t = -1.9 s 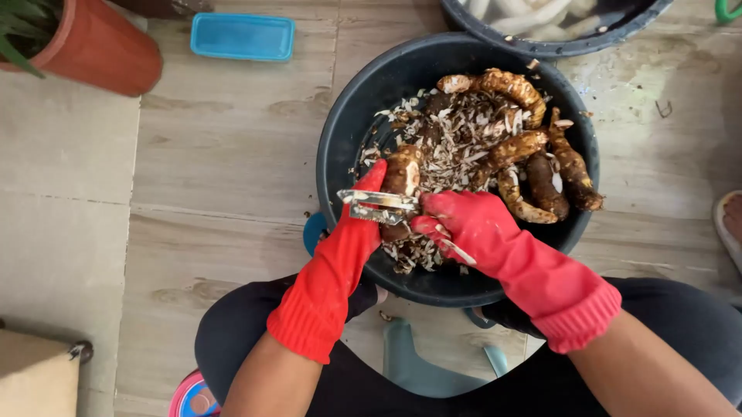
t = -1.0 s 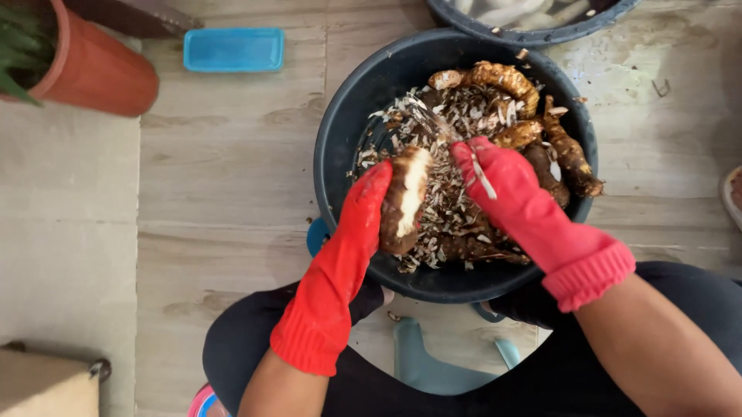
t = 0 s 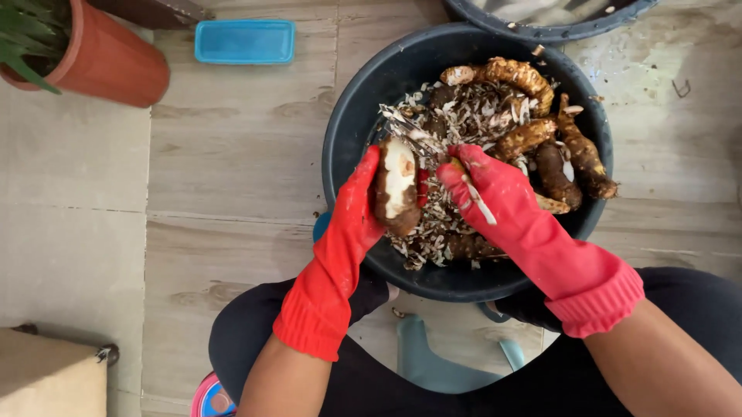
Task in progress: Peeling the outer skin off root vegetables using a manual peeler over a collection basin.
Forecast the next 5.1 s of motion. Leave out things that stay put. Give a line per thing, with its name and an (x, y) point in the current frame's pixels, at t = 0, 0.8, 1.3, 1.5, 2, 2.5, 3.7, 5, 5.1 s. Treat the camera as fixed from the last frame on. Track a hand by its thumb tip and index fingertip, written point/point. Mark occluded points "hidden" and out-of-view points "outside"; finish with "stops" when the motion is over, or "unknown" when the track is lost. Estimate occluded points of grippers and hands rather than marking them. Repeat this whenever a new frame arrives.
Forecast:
metal vegetable peeler: (427, 142) (408, 175) (446, 140) (416, 153) (414, 183) (435, 154) (436, 108) (398, 195) (412, 173)
thick brown taro root with white flesh: (398, 185) (391, 178) (374, 181) (375, 169) (373, 169) (376, 171) (400, 194) (399, 212) (406, 218)
left hand: (371, 147)/(415, 162) (365, 148)/(391, 146) (345, 152)/(390, 157) (343, 135)/(388, 142) (345, 146)/(359, 130) (360, 143)/(371, 137) (390, 166)/(386, 154) (384, 184)/(413, 188) (388, 185)/(406, 187)
right hand: (448, 171)/(451, 153) (444, 175)/(447, 194) (479, 147)/(471, 157) (454, 186)/(460, 179) (442, 214)/(454, 206) (445, 177)/(444, 188) (461, 127)/(458, 165) (415, 220)/(439, 226) (430, 205)/(443, 203)

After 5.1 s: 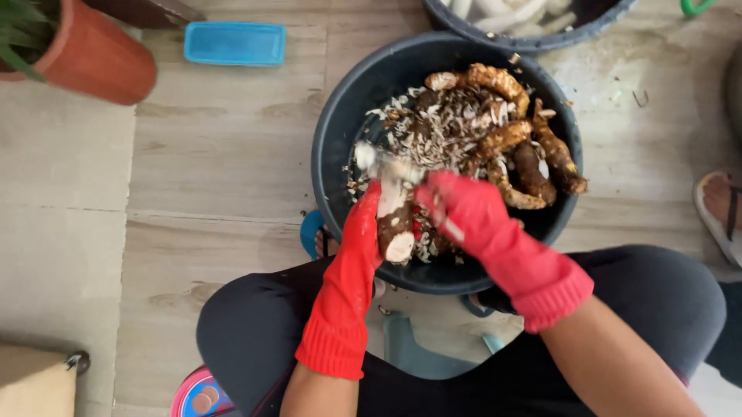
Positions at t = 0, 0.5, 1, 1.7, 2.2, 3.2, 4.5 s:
metal vegetable peeler: (401, 171) (437, 133) (399, 179) (390, 195) (386, 204) (431, 134) (390, 205)
thick brown taro root with white flesh: (395, 215) (396, 219) (394, 213) (388, 203) (392, 205) (397, 210) (371, 192)
left hand: (379, 183)/(395, 186) (374, 193)/(398, 200) (365, 180)/(389, 184) (368, 178)/(383, 179) (362, 180)/(392, 190) (401, 187)/(398, 176) (344, 174)/(367, 163)
right hand: (418, 202)/(430, 200) (446, 161)/(458, 163) (426, 201)/(426, 202) (423, 218)/(419, 216) (403, 218)/(429, 223) (440, 165)/(453, 164) (409, 223)/(427, 230)

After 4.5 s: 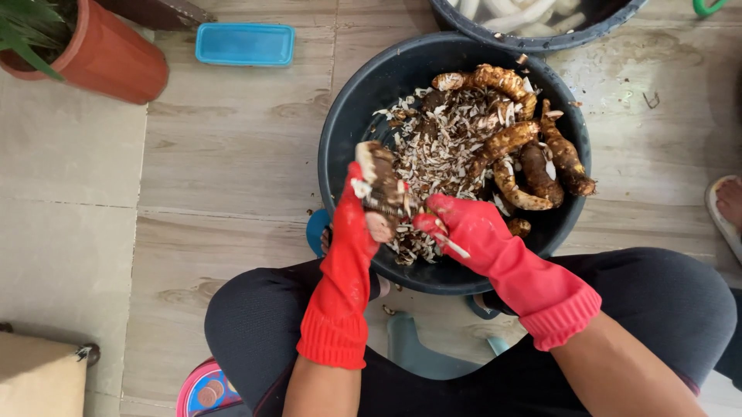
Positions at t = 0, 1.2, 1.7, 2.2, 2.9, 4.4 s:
metal vegetable peeler: (397, 204) (442, 154) (429, 146) (428, 146) (436, 147) (406, 182)
thick brown taro root with white flesh: (378, 191) (392, 198) (412, 216) (401, 207) (404, 210) (396, 201)
left hand: (350, 172)/(374, 161) (364, 168)/(403, 183) (382, 184)/(409, 187) (387, 186)/(393, 181) (382, 180)/(415, 183) (377, 173)/(393, 171)
right hand: (415, 223)/(434, 230) (451, 187)/(460, 188) (465, 179)/(455, 175) (451, 173)/(448, 181) (463, 154)/(458, 159) (448, 185)/(436, 193)

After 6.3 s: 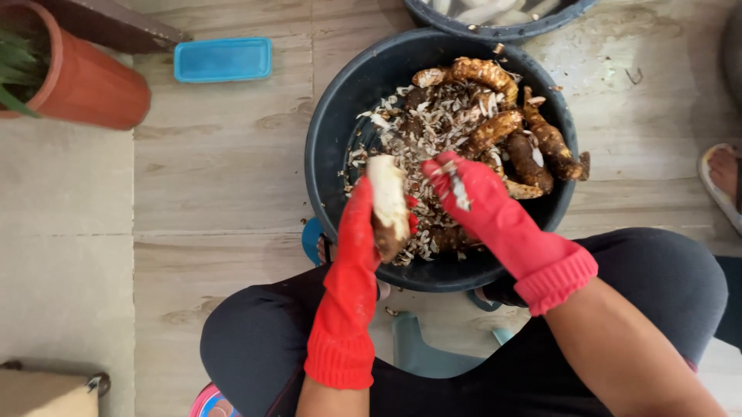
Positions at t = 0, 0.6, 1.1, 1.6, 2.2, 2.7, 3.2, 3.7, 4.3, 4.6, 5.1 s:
metal vegetable peeler: (417, 148) (371, 200) (395, 158) (385, 177) (395, 164) (401, 154) (381, 180) (373, 208) (379, 193) (401, 154) (390, 158)
thick brown taro root with white flesh: (388, 207) (359, 192) (385, 205) (377, 201) (391, 211) (386, 209) (373, 199) (363, 196) (377, 205) (379, 206) (387, 207)
left hand: (358, 184)/(378, 169) (329, 178)/(357, 169) (348, 184)/(370, 168) (352, 184)/(371, 170) (380, 190)/(385, 171) (382, 187)/(373, 169) (346, 172)/(374, 171) (334, 171)/(368, 167) (346, 173)/(394, 184) (347, 173)/(399, 192) (374, 187)/(398, 179)
right hand: (437, 166)/(437, 168) (393, 226)/(404, 223) (416, 185)/(420, 191) (414, 188)/(415, 207) (420, 179)/(418, 198) (423, 191)/(425, 185) (405, 199)/(413, 196) (398, 215)/(412, 220) (396, 214)/(410, 210) (414, 180)/(425, 173) (411, 184)/(421, 184)

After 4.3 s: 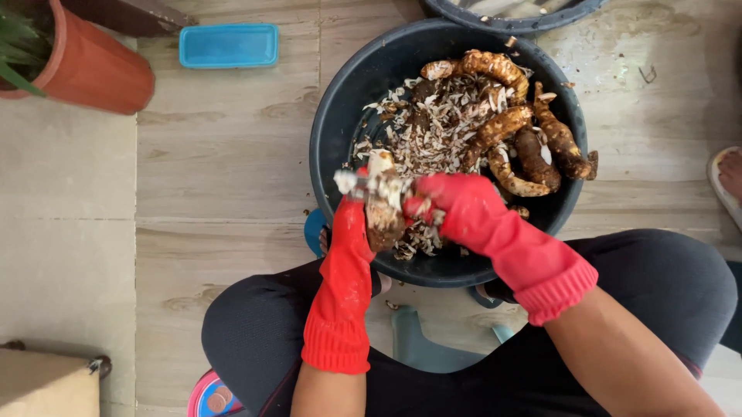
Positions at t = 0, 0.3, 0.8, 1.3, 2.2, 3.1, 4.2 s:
metal vegetable peeler: (385, 189) (408, 150) (398, 154) (415, 136) (394, 163) (418, 140) (420, 134)
thick brown taro root with white flesh: (383, 202) (384, 202) (393, 204) (384, 204) (385, 205) (396, 210) (385, 205)
left hand: (352, 168)/(401, 181) (353, 168)/(405, 188) (380, 183)/(405, 176) (371, 185)/(368, 172) (367, 200)/(385, 221) (374, 181)/(384, 171) (362, 180)/(404, 187)
right hand: (402, 212)/(416, 207) (421, 176)/(432, 170) (418, 181)/(428, 180) (434, 161)/(442, 158) (416, 189)/(425, 182) (459, 185)/(449, 175) (428, 173)/(437, 162)

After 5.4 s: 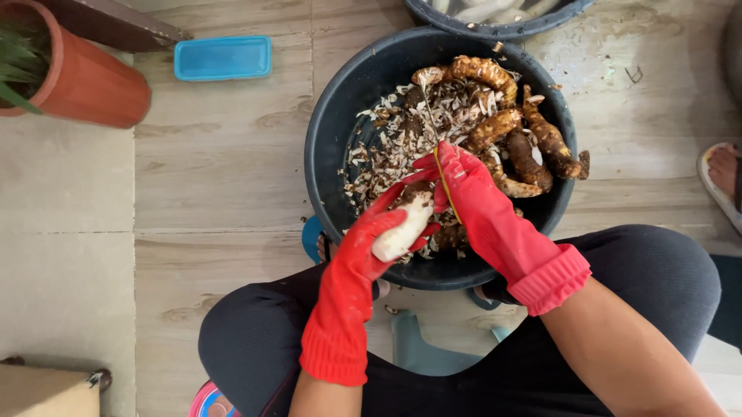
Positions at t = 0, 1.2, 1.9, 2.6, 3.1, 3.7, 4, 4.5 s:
metal vegetable peeler: (432, 130) (384, 179) (384, 178) (403, 149) (383, 195) (387, 191) (376, 196) (379, 194)
thick brown taro root with white flesh: (403, 225) (369, 210) (372, 206) (389, 219) (367, 193) (367, 192) (365, 199) (363, 197)
left hand: (402, 210)/(402, 182) (389, 225)/(374, 160) (393, 215)/(367, 153) (404, 230)/(381, 154) (387, 208)/(344, 143) (382, 207)/(350, 144) (344, 171)/(349, 148) (346, 172)/(357, 148)
right hand: (437, 143)/(416, 162) (413, 194)/(421, 187) (414, 193)/(416, 189) (416, 182)/(422, 180) (415, 212)/(417, 196) (420, 211)/(422, 195) (410, 214)/(410, 224) (412, 214)/(414, 199)

